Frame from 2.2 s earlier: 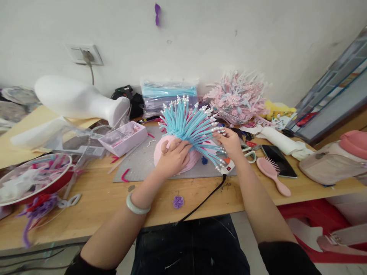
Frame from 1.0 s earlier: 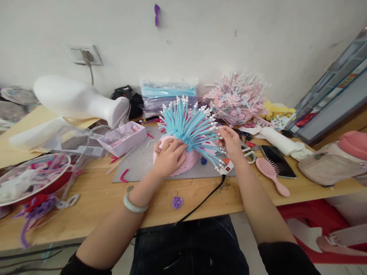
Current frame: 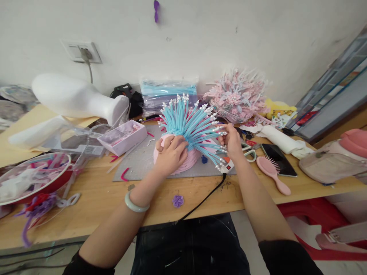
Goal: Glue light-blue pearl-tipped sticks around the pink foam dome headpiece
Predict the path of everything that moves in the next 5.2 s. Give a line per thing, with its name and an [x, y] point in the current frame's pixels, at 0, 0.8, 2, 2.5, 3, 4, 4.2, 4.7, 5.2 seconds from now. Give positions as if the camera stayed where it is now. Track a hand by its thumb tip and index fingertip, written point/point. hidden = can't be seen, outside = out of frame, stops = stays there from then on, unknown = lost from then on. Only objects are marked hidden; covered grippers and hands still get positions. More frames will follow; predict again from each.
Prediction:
long white paper strip: hidden hidden hidden hidden hidden hidden [235, 129] [228, 134] [228, 130]
right hand: [229, 122]/[215, 127] [245, 119]/[224, 128] [228, 138]/[230, 141] [205, 141]/[202, 138] [211, 144]/[207, 143] unknown

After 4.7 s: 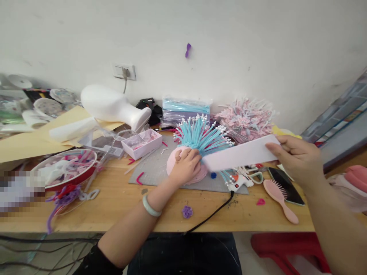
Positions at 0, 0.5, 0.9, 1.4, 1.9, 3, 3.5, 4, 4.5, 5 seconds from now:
long white paper strip: [242, 154] [242, 150] [236, 158] [242, 153] [236, 161] [244, 159] [251, 152] [251, 167] [251, 156] [248, 160]
right hand: [267, 145]/[265, 147] [266, 144]/[264, 147] [263, 146]/[259, 148] [268, 146]/[265, 149] [265, 146]/[262, 148] [277, 143]/[273, 143] [282, 145]/[279, 143] [285, 145]/[282, 143] [278, 148]/[276, 146] [283, 147]/[281, 144]

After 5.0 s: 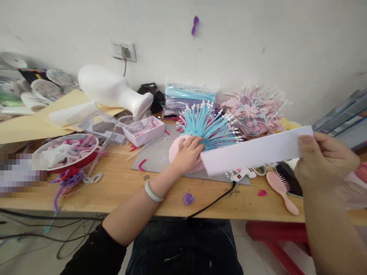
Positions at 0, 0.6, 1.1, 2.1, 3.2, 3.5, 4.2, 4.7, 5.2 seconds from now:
long white paper strip: [257, 151] [261, 143] [257, 142] [271, 147] [283, 155] [285, 160] [263, 150] [296, 132] [264, 145]
right hand: [300, 138]/[297, 135] [294, 137]/[292, 132] [294, 133]/[289, 132] [313, 138]/[309, 144] [327, 145]/[318, 152] [331, 145]/[318, 151] [307, 139]/[301, 144] [308, 150]/[308, 147] [272, 148]/[276, 149]

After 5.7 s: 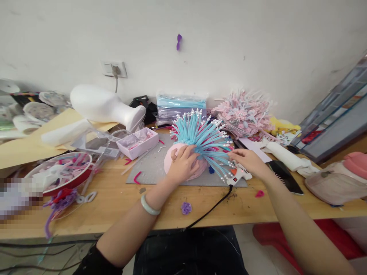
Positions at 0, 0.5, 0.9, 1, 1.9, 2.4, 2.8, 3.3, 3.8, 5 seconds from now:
right hand: [228, 153]/[228, 158] [224, 146]/[222, 143] [224, 142]/[219, 137] [223, 142]/[220, 139] [233, 147]/[234, 140] [227, 142]/[228, 144] [228, 146]/[226, 143] [219, 150]/[220, 141] [217, 143]/[219, 141] [214, 134]/[217, 135]

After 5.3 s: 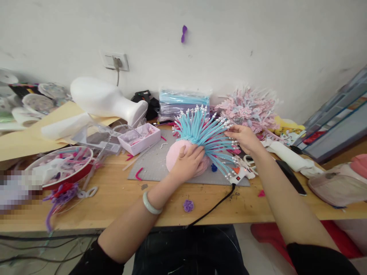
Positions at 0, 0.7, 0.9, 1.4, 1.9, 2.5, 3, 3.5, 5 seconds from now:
left hand: [203, 161]/[206, 153] [203, 162]/[206, 153] [202, 162]/[205, 153] [202, 161]/[206, 153] [203, 162]/[206, 153] [202, 162]/[205, 153] [203, 162]/[206, 153] [203, 162]/[205, 149] [175, 143]/[178, 146]
right hand: [223, 133]/[224, 130] [218, 137]/[219, 136] [217, 136]/[218, 139] [224, 134]/[227, 136] [219, 130]/[229, 138] [219, 129]/[222, 133] [227, 126]/[226, 130] [264, 136]/[252, 137] [207, 161]/[207, 170]

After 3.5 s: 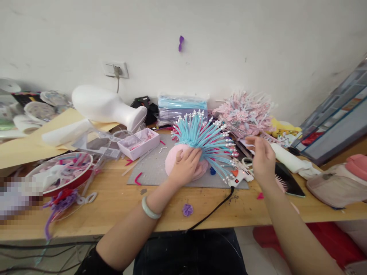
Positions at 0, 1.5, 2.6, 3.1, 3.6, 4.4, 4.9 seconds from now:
left hand: [201, 165]/[203, 152] [173, 147]/[177, 150] stops
right hand: [259, 139]/[247, 140] [205, 165]/[205, 174] [201, 154]/[206, 162] [201, 154]/[206, 164] [204, 154]/[206, 166] [200, 160]/[201, 175] [212, 156]/[212, 162]

